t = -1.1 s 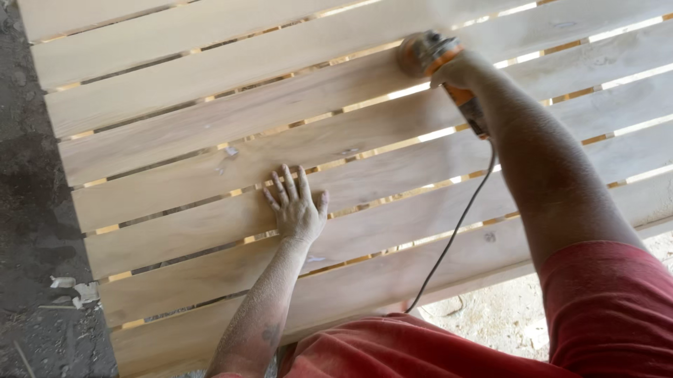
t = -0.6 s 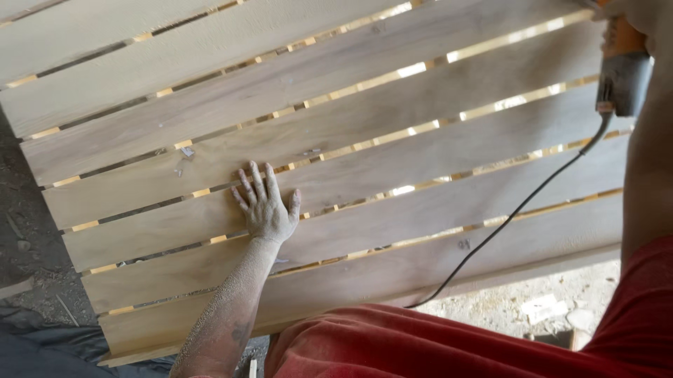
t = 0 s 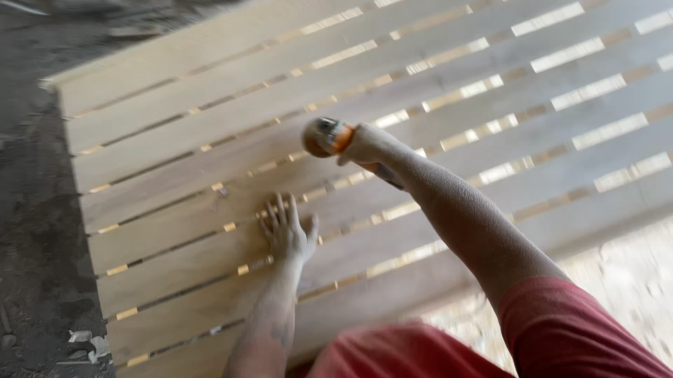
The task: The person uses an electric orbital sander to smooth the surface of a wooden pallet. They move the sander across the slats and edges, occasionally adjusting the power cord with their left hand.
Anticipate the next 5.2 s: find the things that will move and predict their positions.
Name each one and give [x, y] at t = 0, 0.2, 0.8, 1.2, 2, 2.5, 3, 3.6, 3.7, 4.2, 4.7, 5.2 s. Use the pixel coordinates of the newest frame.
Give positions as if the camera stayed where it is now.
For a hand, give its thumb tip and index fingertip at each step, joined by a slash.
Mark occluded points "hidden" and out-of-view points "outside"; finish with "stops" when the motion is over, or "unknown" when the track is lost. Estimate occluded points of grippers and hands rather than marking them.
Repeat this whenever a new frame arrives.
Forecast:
orange and grey corded sander: [352, 149] [375, 229] outside outside outside outside outside [508, 352] [511, 340] outside outside outside
left hand: [316, 215]/[289, 192] [319, 225]/[293, 199] outside/[280, 363] outside outside outside outside outside outside outside outside outside/[254, 373]
right hand: [347, 167]/[353, 148] [365, 242]/[367, 222] outside outside outside outside outside [485, 342]/[501, 331] [487, 329]/[500, 318] outside outside outside/[414, 364]

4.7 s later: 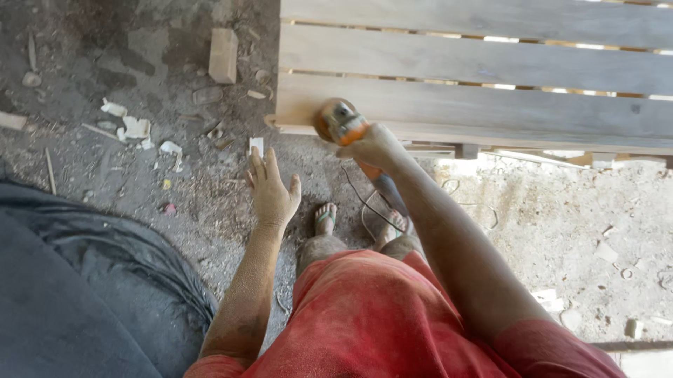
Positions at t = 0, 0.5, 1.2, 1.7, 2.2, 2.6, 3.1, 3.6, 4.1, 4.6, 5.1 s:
orange and grey corded sander: [360, 147] [580, 175] outside [595, 156] outside outside outside outside outside outside outside
left hand: [296, 173]/[268, 145] [422, 158]/[425, 119] [470, 156]/[461, 119] [463, 159]/[457, 122] [507, 154]/[499, 124] [595, 162]/[591, 133] [593, 161]/[591, 131] [592, 165]/[590, 132] [621, 157]/[616, 130] [661, 159]/[661, 133] [667, 157]/[670, 132]
right hand: [340, 155]/[353, 146] [566, 165]/[569, 162] outside [585, 160]/[587, 154] outside outside outside outside outside outside outside

